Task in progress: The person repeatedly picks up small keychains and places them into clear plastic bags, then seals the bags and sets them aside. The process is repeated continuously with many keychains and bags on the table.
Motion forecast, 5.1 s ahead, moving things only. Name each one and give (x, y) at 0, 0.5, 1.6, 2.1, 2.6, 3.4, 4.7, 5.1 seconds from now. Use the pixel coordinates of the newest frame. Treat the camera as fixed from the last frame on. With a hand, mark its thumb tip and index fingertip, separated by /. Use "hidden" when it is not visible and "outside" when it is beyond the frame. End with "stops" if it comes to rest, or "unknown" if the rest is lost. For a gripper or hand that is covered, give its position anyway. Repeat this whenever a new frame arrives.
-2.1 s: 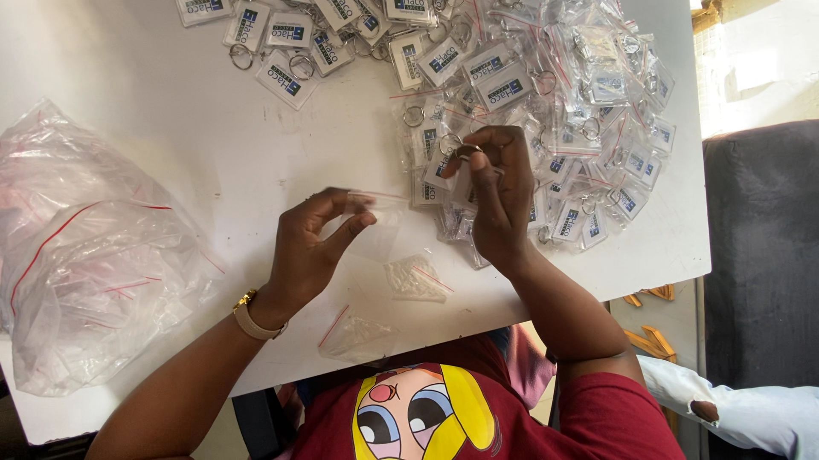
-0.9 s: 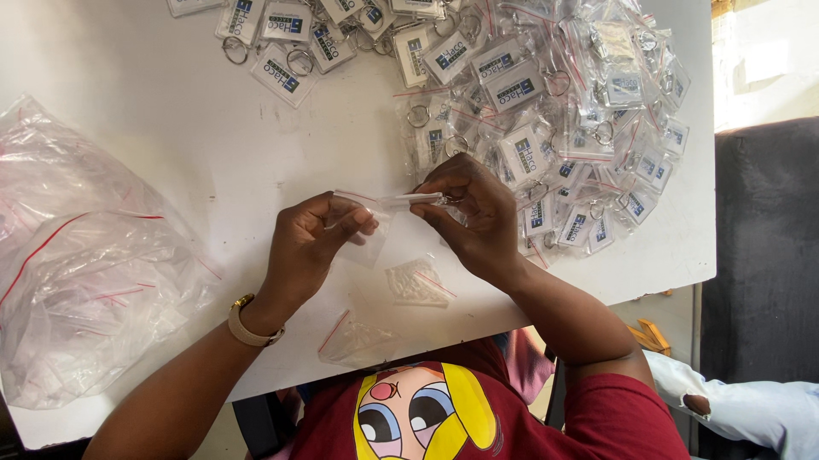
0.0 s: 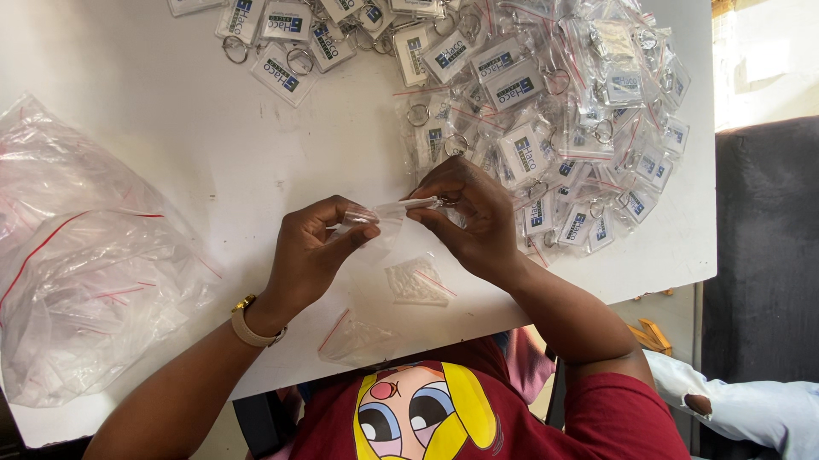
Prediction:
acrylic logo keychain: (407, 207) (406, 208) (394, 220) (380, 225) (370, 236) (365, 239) (374, 240) (373, 227)
left hand: (371, 226)/(372, 228) (367, 226)/(374, 236) (368, 220)/(374, 224) (374, 226)/(373, 224) (369, 238)/(357, 229) (377, 250)/(376, 236) (364, 242)/(362, 237) (361, 227)/(363, 229)
right hand: (409, 208)/(418, 194) (408, 210)/(415, 196) (401, 219)/(400, 216) (400, 224)/(395, 210) (394, 235)/(401, 235) (396, 240)/(393, 244) (394, 237)/(391, 235) (393, 226)/(387, 222)

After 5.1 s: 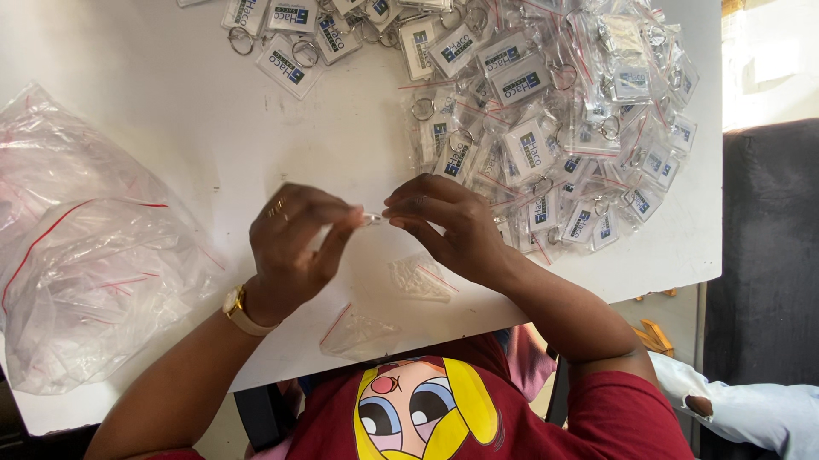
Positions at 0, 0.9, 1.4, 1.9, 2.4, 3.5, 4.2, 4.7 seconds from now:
acrylic logo keychain: (371, 218) (378, 240) (380, 224) (381, 222) (386, 236) hidden hidden hidden
small clear zip bag: (370, 218) (378, 240) (380, 224) (381, 222) (386, 236) hidden hidden hidden
small clear zip bag: (421, 279) (421, 279) (421, 279) (421, 279) (421, 279) (421, 279) (421, 279) (373, 200)
small clear zip bag: (357, 332) (357, 332) (357, 332) (357, 332) (357, 332) (357, 332) (369, 298) (305, 202)
left hand: (360, 219)/(361, 221) (371, 236)/(364, 245) (362, 215)/(368, 216) (363, 219)/(368, 225) (377, 236)/(376, 242) (400, 221)/(402, 212) (395, 354)/(390, 332) (383, 277)/(351, 225)
right hand: (392, 218)/(386, 215) (384, 241)/(384, 239) (390, 228)/(393, 225) (394, 223)/(399, 215) (392, 237)/(402, 226) (717, 239)/(732, 249) (514, 258)/(516, 252) (389, 232)/(392, 227)

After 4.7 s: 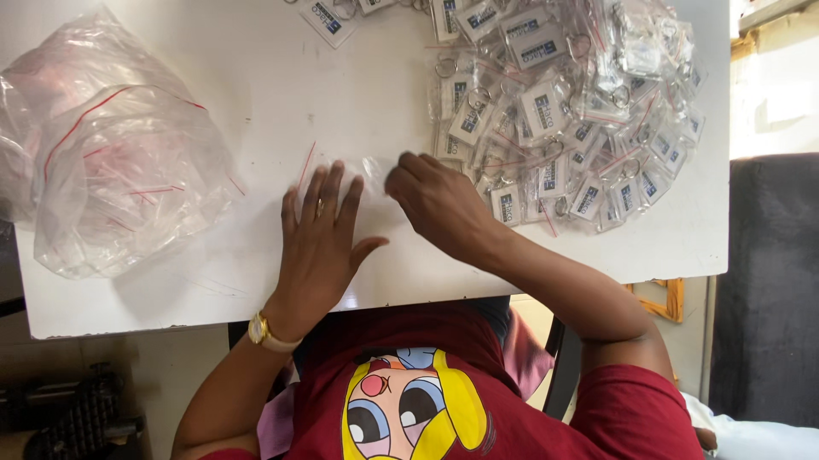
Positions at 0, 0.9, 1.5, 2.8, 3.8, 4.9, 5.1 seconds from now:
small clear zip bag: (380, 176) (384, 181) (384, 181) (384, 181) (392, 188) (382, 182) (382, 182)
small clear zip bag: (320, 172) (335, 209) (346, 235) stops
acrylic logo keychain: hidden hidden (363, 154) (453, 137) (429, 171) (416, 173) (409, 174)
left hand: (385, 233)/(361, 181) (315, 153)/(313, 131) (333, 144)/(306, 106) (387, 183)/(383, 176) (390, 177)/(385, 177) (378, 164)/(384, 169) (381, 167)/(386, 167)
right hand: (393, 194)/(397, 191) (304, 73)/(276, 24) (379, 145)/(358, 112) (440, 141)/(445, 127) (395, 177)/(400, 174) (408, 171)/(411, 167) (406, 168)/(407, 166)

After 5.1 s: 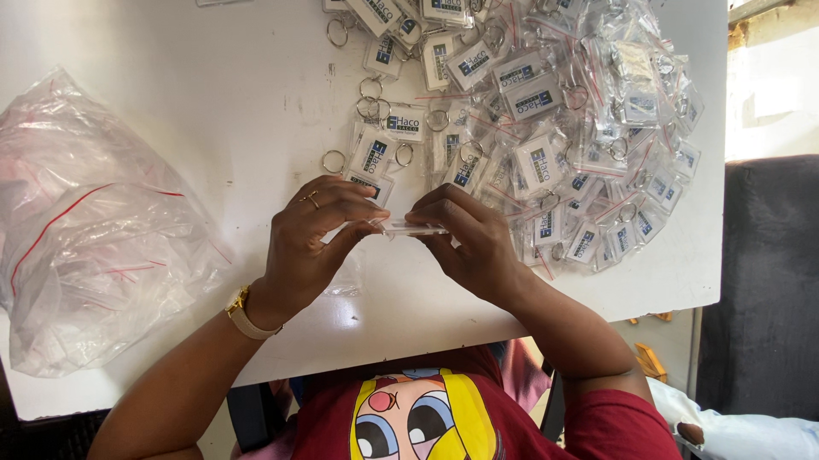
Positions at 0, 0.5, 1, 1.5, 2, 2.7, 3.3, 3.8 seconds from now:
small clear zip bag: (381, 229) (379, 233) (360, 231) (359, 234) (372, 248) (383, 242) (369, 238) (399, 231)
acrylic logo keychain: (412, 229) (401, 232) (395, 228) (381, 233) (374, 251) (385, 242) (373, 241) (406, 233)
left hand: (379, 221)/(385, 222) (380, 229)/(380, 231) (376, 227)/(382, 218) (377, 231)/(375, 224) (366, 225)/(379, 231) (372, 227)/(378, 233) (337, 216)/(351, 222) (370, 235)/(376, 222)
right hand: (408, 222)/(410, 220) (402, 235)/(409, 233) (399, 239)/(407, 222) (397, 242)/(401, 222) (399, 242)/(402, 239) (391, 243)/(394, 241) (388, 263)/(393, 251) (431, 239)/(432, 239)

